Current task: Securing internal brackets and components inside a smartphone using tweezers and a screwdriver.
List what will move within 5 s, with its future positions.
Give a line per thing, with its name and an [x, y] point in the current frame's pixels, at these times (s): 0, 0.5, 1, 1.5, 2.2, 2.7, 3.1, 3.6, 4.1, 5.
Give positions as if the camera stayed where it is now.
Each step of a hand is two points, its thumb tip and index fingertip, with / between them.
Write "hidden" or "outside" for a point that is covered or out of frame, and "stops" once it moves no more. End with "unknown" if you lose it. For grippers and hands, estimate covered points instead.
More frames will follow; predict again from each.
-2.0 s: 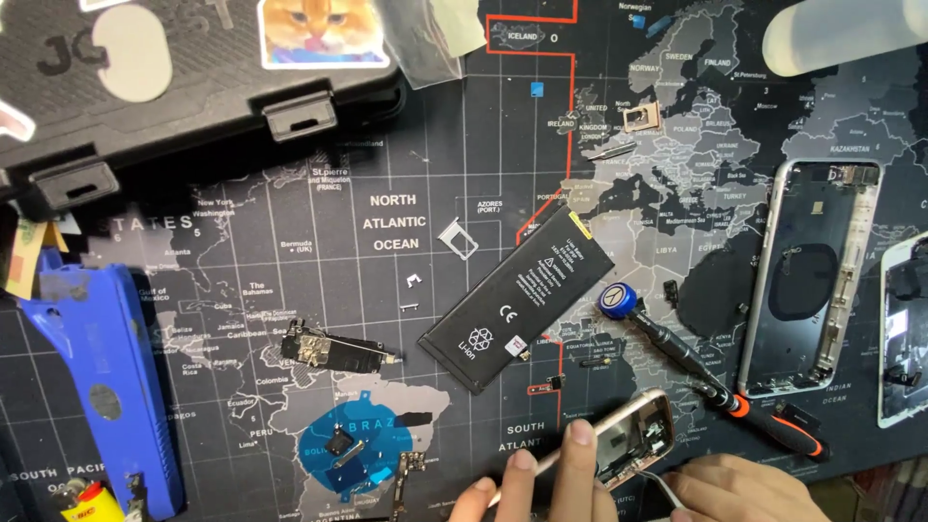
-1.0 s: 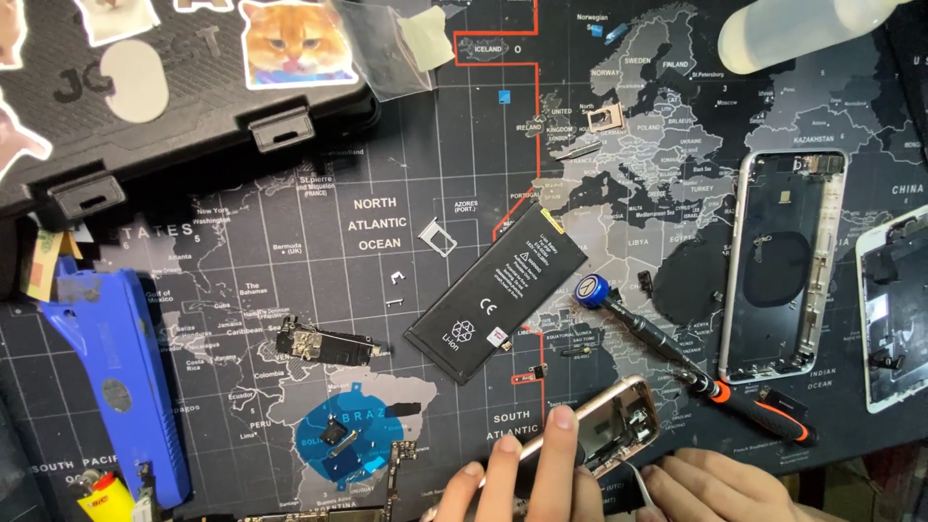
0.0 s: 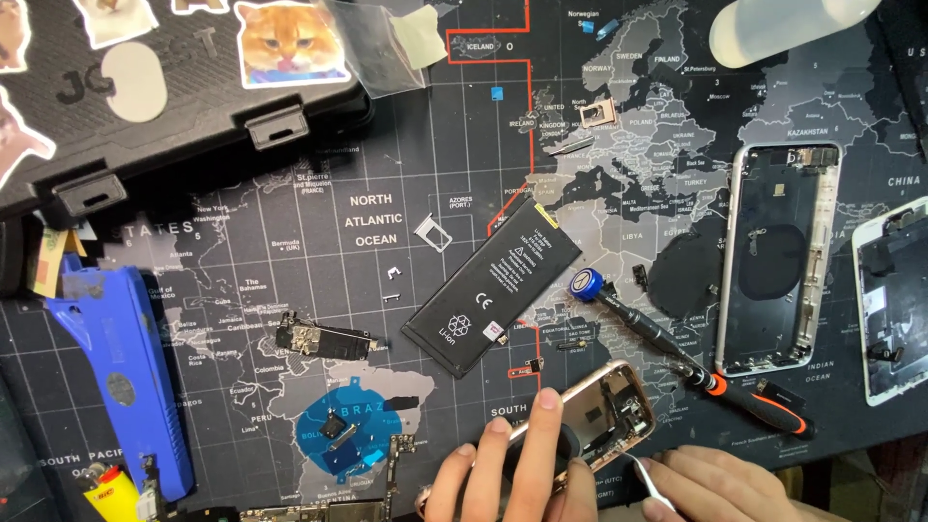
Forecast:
curved metal tweezers: [660, 497] [655, 482] [661, 487] [657, 485] [695, 504] [709, 504] [703, 506] [710, 506] outside outside
left hand: [571, 459]/[571, 469] [568, 466]/[580, 471] [570, 469]/[579, 482] [570, 481]/[584, 483] [562, 477]/[579, 486] [572, 464]/[579, 483] [575, 457]/[572, 476] [574, 455]/[569, 481] [612, 513]/[594, 486] outside
right hand: [648, 496]/[646, 465] outside/[649, 483] outside/[653, 488] outside/[649, 489] [679, 519]/[661, 476] [700, 516]/[671, 474] [674, 521]/[662, 474] [690, 521]/[663, 476] outside/[687, 503] outside

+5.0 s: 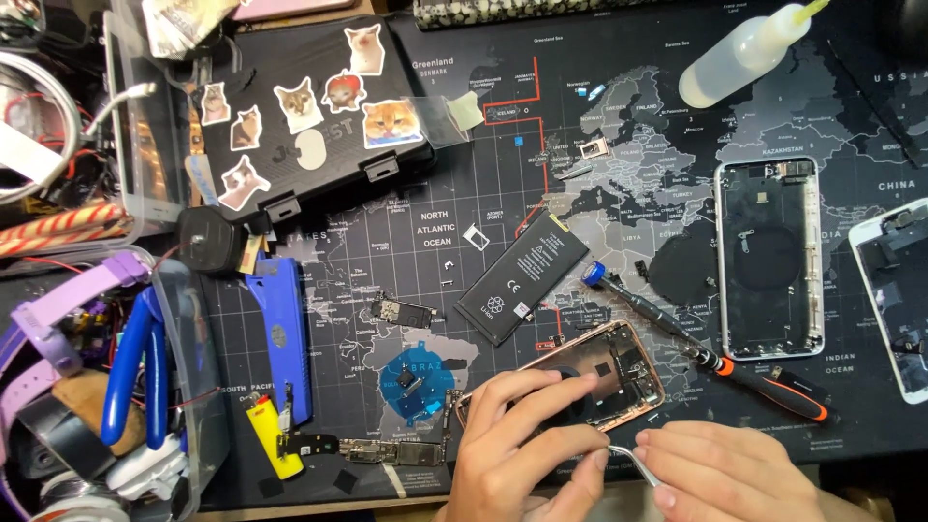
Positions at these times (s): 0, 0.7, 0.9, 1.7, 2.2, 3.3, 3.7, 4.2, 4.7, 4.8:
curved metal tweezers: [657, 486] [661, 467] [664, 472] [682, 473] [838, 467] [822, 503] outside stops
tiny silver metal bracket: hidden hidden hidden hidden [671, 423] [714, 484] [732, 509] [733, 521] [733, 513] [731, 511]
left hand: [599, 444]/[602, 444] [607, 476]/[614, 476] [611, 482]/[616, 479] [616, 461]/[609, 437] [577, 415]/[572, 373] [704, 457]/[677, 443] [743, 521]/[724, 519] outside/[731, 516] outside/[734, 518] outside/[731, 516]
right hand: [663, 500]/[658, 484] [627, 478]/[622, 463] [630, 481]/[624, 464] [638, 463]/[638, 456] [782, 435]/[792, 422] [767, 466]/[763, 464] [729, 501]/[749, 497] [741, 508]/[747, 493] [738, 507]/[740, 490] [737, 506]/[736, 488]

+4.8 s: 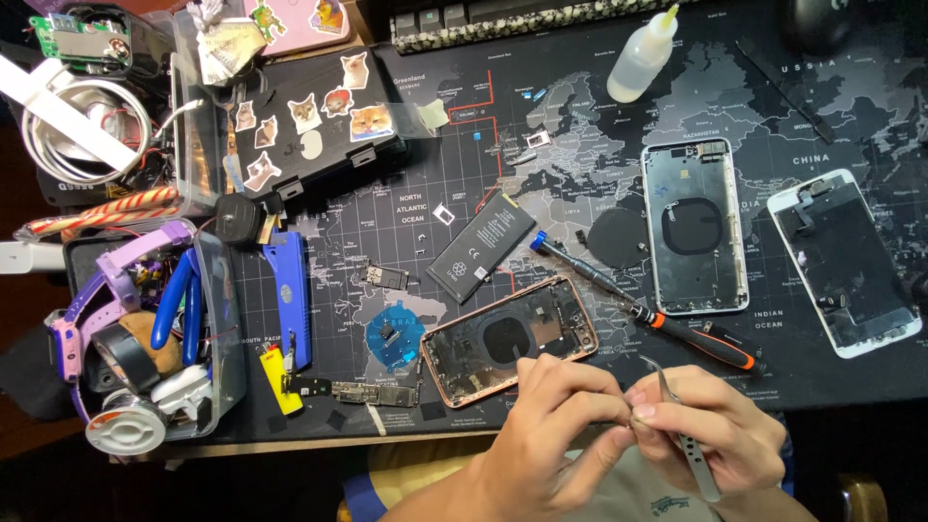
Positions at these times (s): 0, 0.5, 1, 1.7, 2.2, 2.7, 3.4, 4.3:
curved metal tweezers: [686, 434] [678, 430] [673, 430] [664, 421] [657, 419] [655, 425] [657, 442] [665, 441]
tiny silver metal bracket: [634, 419] [620, 410] [616, 410] [608, 406] [601, 400] [600, 399] [601, 419] [608, 436]
left hand: [628, 429]/[626, 416] [612, 408]/[612, 401] [610, 409]/[608, 404] [598, 407]/[597, 401] [587, 399]/[590, 391] [586, 399]/[591, 391] [594, 417]/[598, 408] [588, 429]/[603, 423]
right hand: [644, 419]/[645, 406] [638, 415]/[635, 399] [636, 410]/[629, 399] [629, 408]/[620, 395] [619, 399]/[617, 387] [615, 399]/[614, 389] [616, 416]/[611, 414] [620, 434]/[623, 421]

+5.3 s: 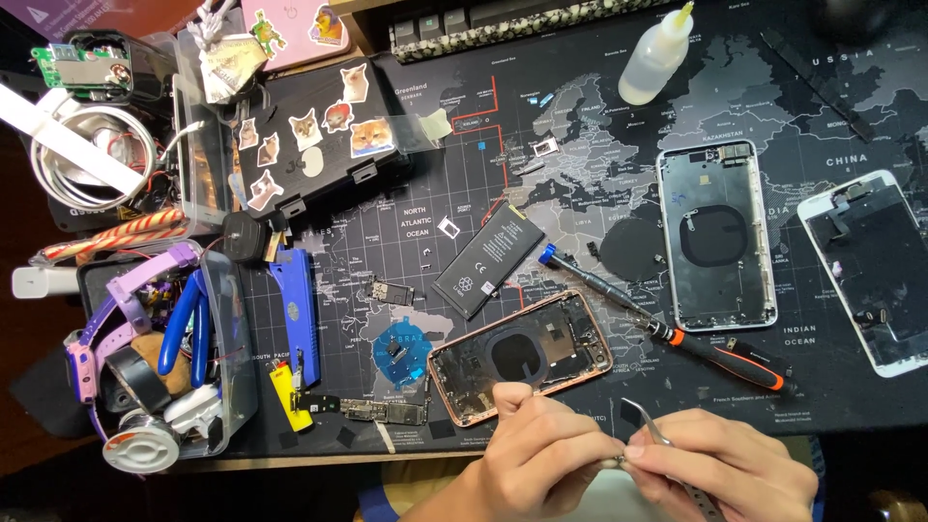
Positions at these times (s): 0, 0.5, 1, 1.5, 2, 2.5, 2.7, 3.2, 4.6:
right hand: [630, 461]/[629, 449] [630, 456]/[631, 448] [631, 452]/[633, 447] [631, 448]/[634, 445] [644, 438]/[636, 440] [632, 445]/[629, 448] stops

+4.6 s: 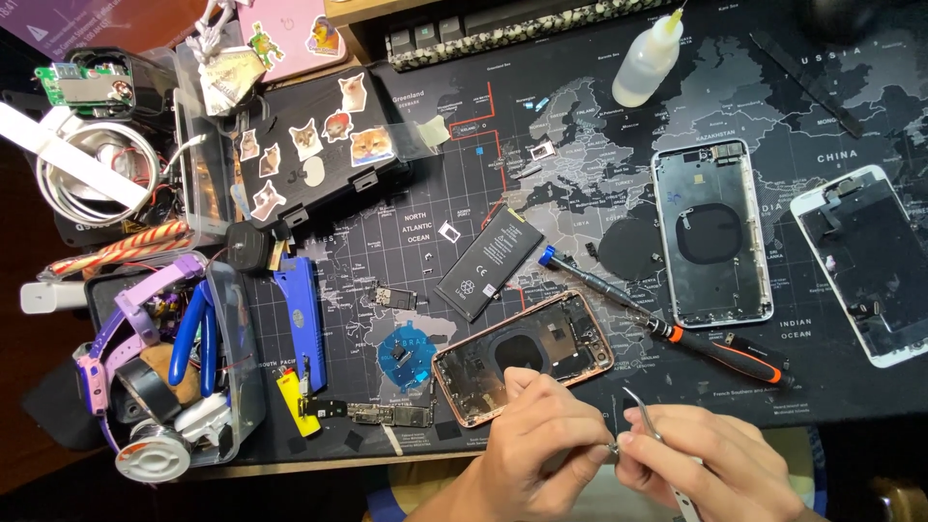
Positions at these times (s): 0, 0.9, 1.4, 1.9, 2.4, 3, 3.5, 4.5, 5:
curved metal tweezers: [664, 461] [680, 458] [678, 466] [677, 464] [695, 451] [676, 453] [649, 418] [605, 244] [608, 248]
tiny silver metal bracket: [613, 449] [625, 443] [622, 440] [618, 442] [625, 438] [626, 445] hidden hidden [379, 254]
left hand: [604, 438]/[604, 441] [602, 444]/[614, 436] [599, 444]/[613, 437] [599, 437]/[612, 437] [591, 424]/[614, 433] [616, 441]/[618, 438] [512, 411]/[517, 411] [377, 245]/[372, 253] [525, 426]/[490, 335]
right hand: [625, 434]/[622, 431] [646, 434]/[646, 439] [645, 432]/[643, 436] [637, 442]/[636, 435] [638, 438]/[641, 434] [633, 438]/[631, 442] [621, 417]/[619, 437] [557, 240]/[560, 239] [562, 243]/[555, 230]

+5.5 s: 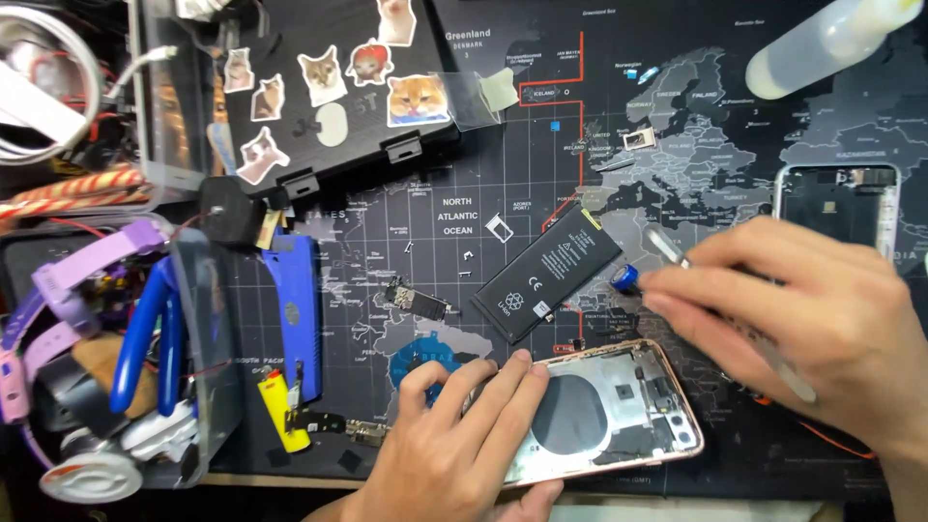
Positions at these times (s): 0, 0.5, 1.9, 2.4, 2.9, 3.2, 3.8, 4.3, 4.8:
rose-gold phone housing: [577, 416] [569, 412] [581, 444] [583, 435] stops
curved metal tweezers: [732, 316] [711, 336] [744, 249] [742, 255] [733, 275] [729, 279] [701, 313] [687, 300] [707, 319]
left hand: [559, 479]/[541, 372] [534, 458]/[529, 362] outside/[521, 516] outside/[531, 505] [426, 317]/[408, 332] [443, 266]/[438, 285] [460, 268]/[459, 281] [518, 331]/[511, 351] [627, 390]/[635, 395]
right hand: [652, 297]/[652, 276] [649, 325]/[633, 294] [687, 243]/[676, 226] [682, 243]/[669, 230] [664, 243]/[659, 236] [664, 252]/[655, 250] [629, 283]/[633, 281] [627, 284]/[626, 275] [619, 309]/[625, 293]

